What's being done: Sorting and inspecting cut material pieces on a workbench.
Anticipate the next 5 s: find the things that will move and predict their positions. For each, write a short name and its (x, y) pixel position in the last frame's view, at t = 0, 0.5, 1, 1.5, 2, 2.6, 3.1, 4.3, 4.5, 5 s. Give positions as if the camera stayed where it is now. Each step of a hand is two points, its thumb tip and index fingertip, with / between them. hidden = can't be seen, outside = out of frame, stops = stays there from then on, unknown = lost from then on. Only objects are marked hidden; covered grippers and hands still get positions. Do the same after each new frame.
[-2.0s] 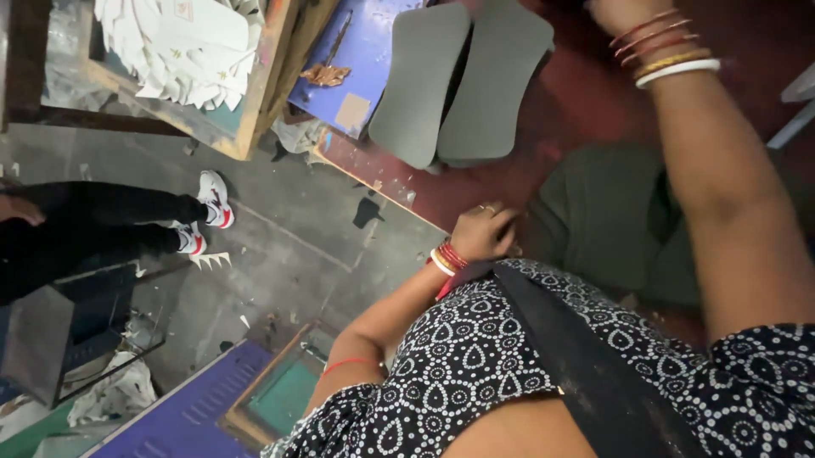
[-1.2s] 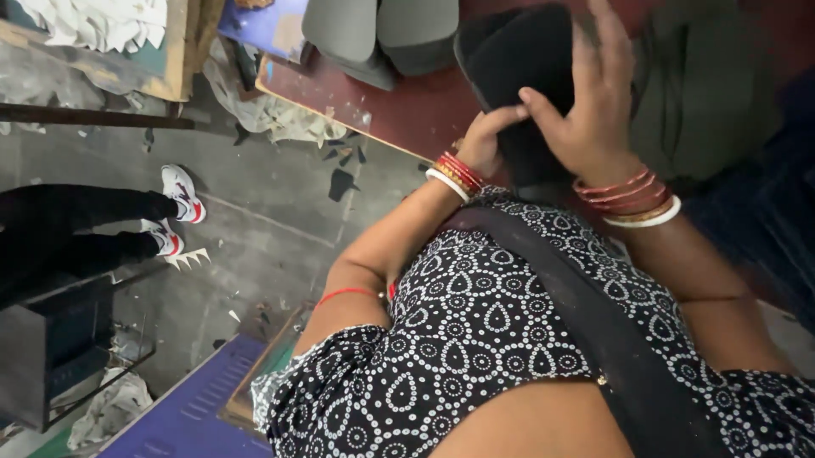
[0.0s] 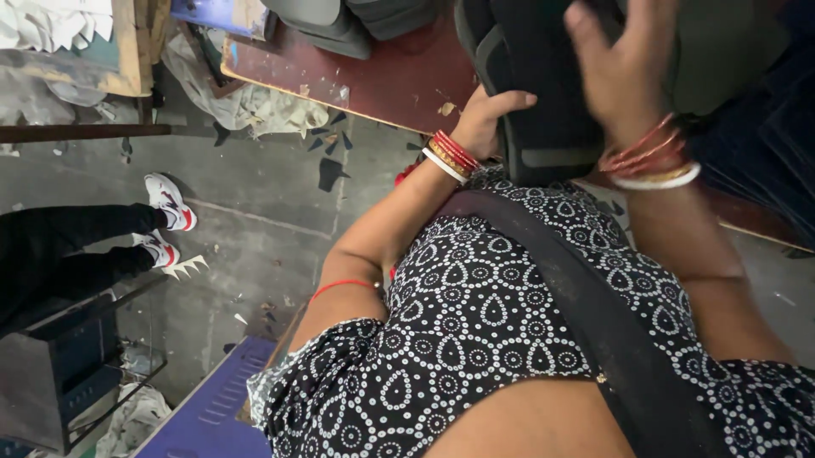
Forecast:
stack of black and grey insole pieces: (541, 79) (534, 71) (533, 64) (494, 56) (513, 59) (480, 53) (468, 58) (474, 65) (477, 64) (501, 67)
black-backed insole piece: hidden hidden hidden hidden hidden hidden hidden (567, 44) (711, 44) hidden
left hand: (526, 98)/(541, 65) (509, 80)/(530, 65) (513, 79)/(532, 63) (494, 69)/(508, 43) (481, 63)/(512, 27) (466, 56)/(486, 22) (471, 71)/(480, 49) (466, 71)/(464, 48) (465, 68)/(466, 49) (491, 62)/(498, 41)
right hand: (577, 25)/outside (627, 52)/(665, 7) (577, 57)/(598, 32) (529, 77)/(565, 16) (716, 50)/(719, 28) (608, 41)/outside (584, 57)/(621, 8) (594, 59)/(622, 20) (709, 45)/(722, 14) (580, 56)/(594, 37)

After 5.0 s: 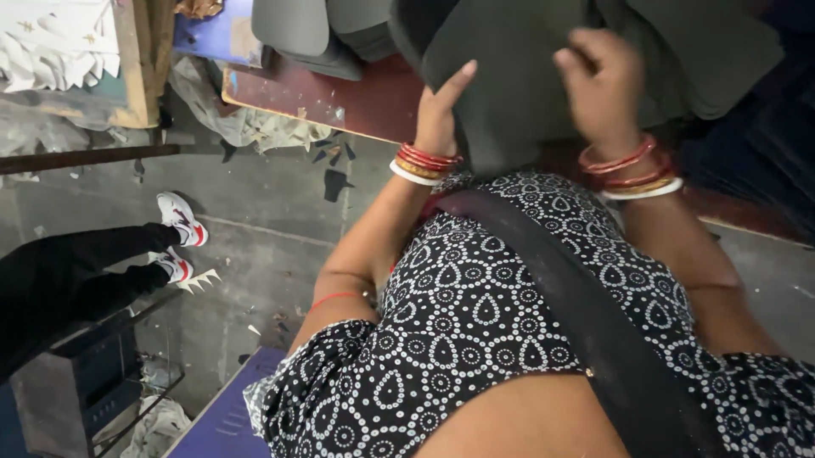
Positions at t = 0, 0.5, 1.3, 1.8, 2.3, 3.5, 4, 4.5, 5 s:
stack of black and grey insole pieces: (481, 74) (475, 75) (485, 74) (493, 71) (459, 75) (495, 79) (494, 69) (477, 70) (474, 65)
grey-green insole piece: hidden hidden hidden (503, 76) (571, 58) hidden hidden hidden hidden
left hand: (471, 70)/(477, 49) (462, 58)/(481, 42) (474, 62)/(496, 55) (471, 69)/(489, 55) (438, 70)/(465, 46) (442, 55)/(515, 47) (476, 90)/(518, 70) (470, 68)/(502, 53) (457, 74)/(483, 63)
right hand: (560, 58)/(572, 39) (492, 93)/(506, 36) (510, 88)/(525, 34) (618, 42)/outside (588, 42)/outside (557, 81)/(533, 92) (510, 118)/(528, 81) (517, 86)/(526, 59) (528, 74)/(548, 24)

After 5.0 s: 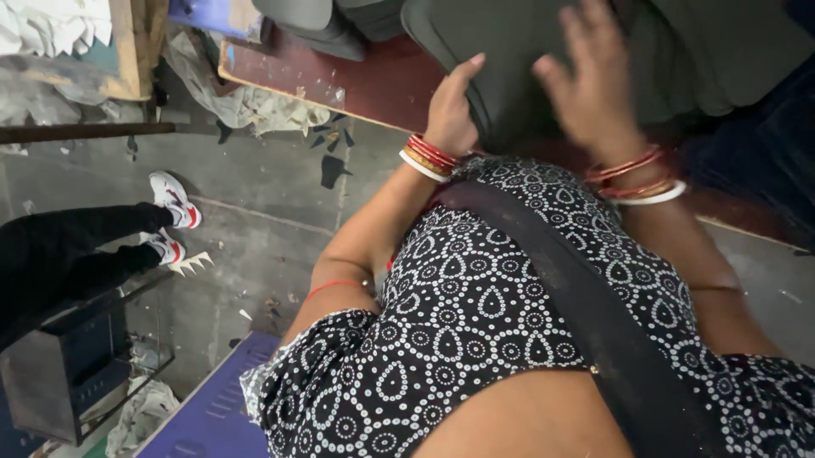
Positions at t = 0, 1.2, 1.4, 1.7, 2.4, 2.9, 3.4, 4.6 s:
stack of black and grey insole pieces: (490, 57) (512, 61) (487, 56) (485, 51) (496, 56) (507, 49) (465, 42) (498, 42)
black-backed insole piece: hidden (525, 58) (557, 45) (579, 52) hidden hidden hidden hidden
grey-green insole piece: hidden hidden hidden hidden (553, 65) (581, 43) hidden hidden
left hand: (473, 66)/(499, 56) (498, 61)/(509, 44) (469, 49)/(493, 36) (467, 48)/(500, 20) (484, 60)/(486, 27) (502, 45)/(530, 24) (444, 41)/(488, 20) (483, 48)/(484, 50)
right hand: (547, 69)/(572, 17) (598, 56)/(618, 17) (600, 51)/(604, 25) (556, 65)/(567, 40) (571, 69)/(580, 22) (585, 59)/outside (565, 67)/(572, 30) (606, 45)/outside

